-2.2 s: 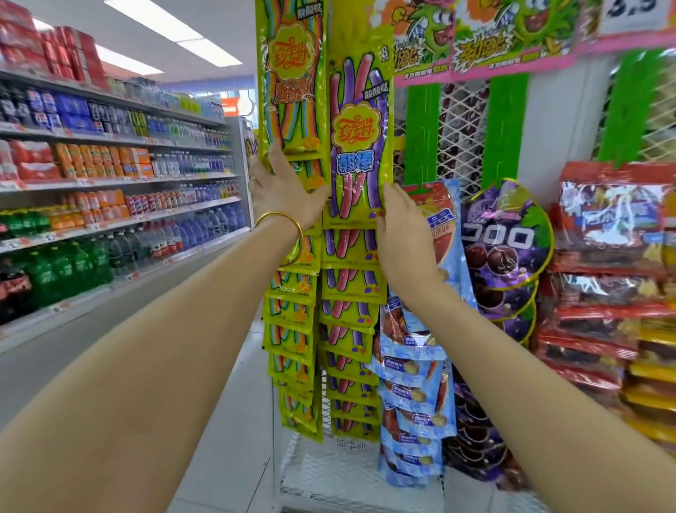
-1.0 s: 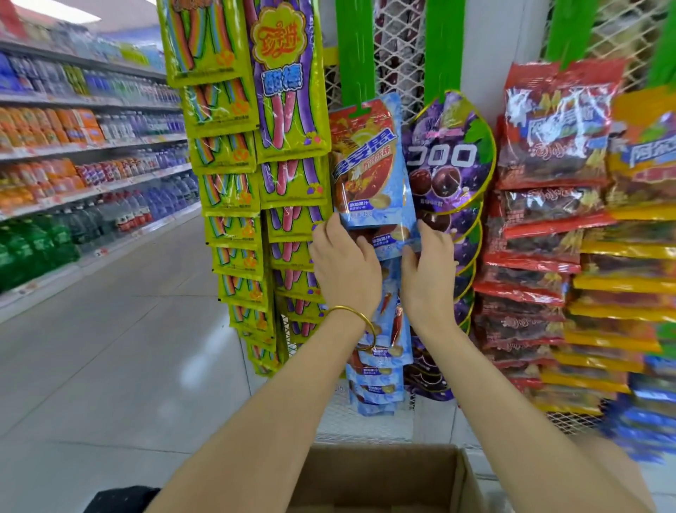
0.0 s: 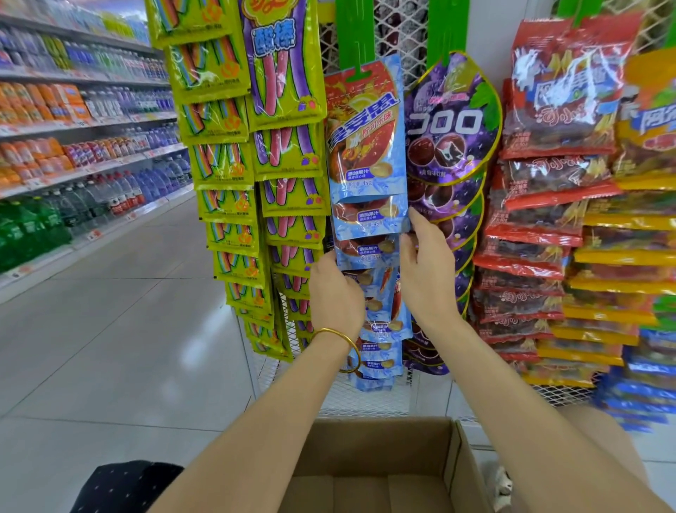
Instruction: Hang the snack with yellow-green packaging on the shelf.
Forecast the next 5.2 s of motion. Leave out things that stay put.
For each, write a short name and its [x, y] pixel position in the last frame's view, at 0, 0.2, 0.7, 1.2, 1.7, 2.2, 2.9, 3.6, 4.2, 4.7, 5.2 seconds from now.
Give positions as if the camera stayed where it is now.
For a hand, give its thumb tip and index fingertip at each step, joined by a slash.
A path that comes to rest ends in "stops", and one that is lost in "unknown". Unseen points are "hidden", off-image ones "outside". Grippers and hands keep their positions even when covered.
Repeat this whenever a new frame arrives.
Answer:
left hand: [340, 276]/[351, 258] [322, 291]/[321, 271] [343, 304]/[347, 290] [338, 294]/[327, 281] [342, 321]/[326, 285] [340, 346]/[348, 342] [359, 352]/[358, 343] [335, 314]/[325, 278] [342, 324]/[332, 284] [337, 357]/[342, 340] [349, 364]/[348, 344]
right hand: [405, 231]/[404, 209] [419, 260]/[410, 236] [398, 314]/[396, 287] [383, 303]/[400, 291] [392, 301]/[397, 290] [412, 325]/[406, 314] [406, 324]/[400, 323] [389, 307]/[392, 309] [400, 305]/[398, 307] [423, 352]/[417, 345] [403, 366]/[396, 365]

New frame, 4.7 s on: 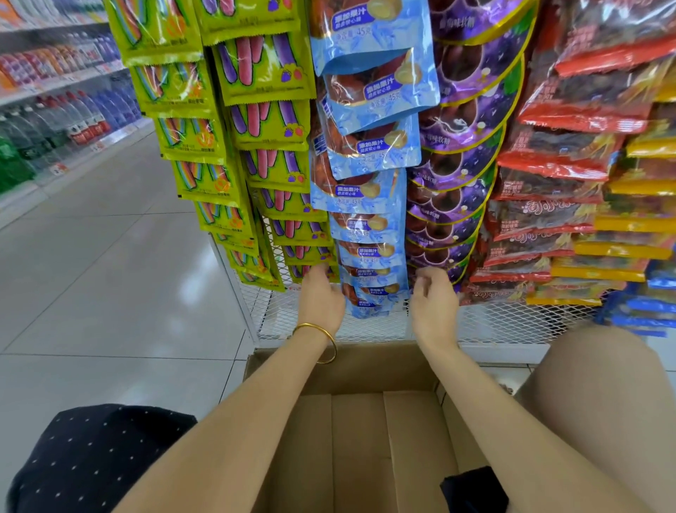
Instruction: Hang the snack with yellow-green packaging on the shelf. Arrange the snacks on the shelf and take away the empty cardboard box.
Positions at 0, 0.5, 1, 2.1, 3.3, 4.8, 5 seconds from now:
empty cardboard box: [359, 436] [359, 436] [359, 436] [359, 436] [359, 436] [345, 439] [333, 435]
strip of light blue snack pouches: [370, 132] [368, 134] [370, 133] [375, 125] [367, 129] [380, 182] [380, 182]
left hand: [329, 284]/[335, 265] [343, 291]/[341, 270] [339, 294]/[339, 269] [365, 172]/[313, 155] [325, 163]/[304, 68] [265, 419]/[237, 393] [260, 403]/[227, 380]
right hand: [425, 275]/[418, 268] [402, 291]/[394, 291] [396, 291]/[392, 287] [398, 198]/[431, 148] [398, 178]/[417, 112] [358, 348]/[364, 345] [347, 345]/[355, 345]

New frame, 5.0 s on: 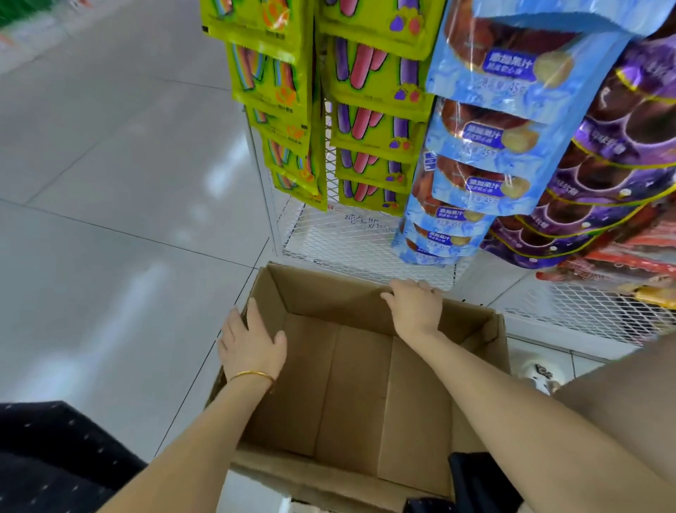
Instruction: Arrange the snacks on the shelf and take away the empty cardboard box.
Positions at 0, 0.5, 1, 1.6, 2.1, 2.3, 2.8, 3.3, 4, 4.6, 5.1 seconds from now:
empty cardboard box: [357, 389] [369, 400] [369, 400] [369, 400] [369, 400] [349, 397] [273, 360] [196, 317] outside outside outside
strip of light blue snack pouches: [505, 79] [492, 64] [497, 35] [517, 29] [499, 88] [499, 88] [499, 88] hidden hidden hidden hidden
left hand: [278, 328]/[245, 296] [430, 213]/[421, 167] [429, 219]/[436, 172] [426, 207]/[431, 140] [323, 291]/[313, 250] [264, 355]/[237, 324] [165, 344]/[109, 332] [139, 364]/[100, 360] outside outside outside
right hand: [385, 288]/[393, 289] [511, 250]/[573, 199] [485, 241]/[535, 177] [476, 240]/[527, 178] [432, 295]/[433, 264] [391, 298]/[390, 270] [321, 269]/[332, 275] [265, 257]/[277, 248] outside outside outside

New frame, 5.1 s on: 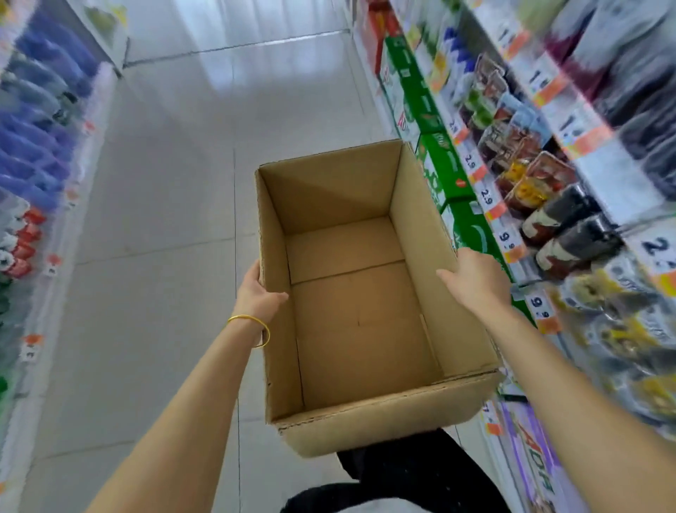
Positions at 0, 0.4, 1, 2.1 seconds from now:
empty cardboard box: [357, 296] [303, 63] outside [320, 1]
left hand: [286, 294]/[265, 260] [255, 80]/[238, 66] outside outside
right hand: [440, 266]/[462, 274] [355, 29]/[368, 31] outside outside

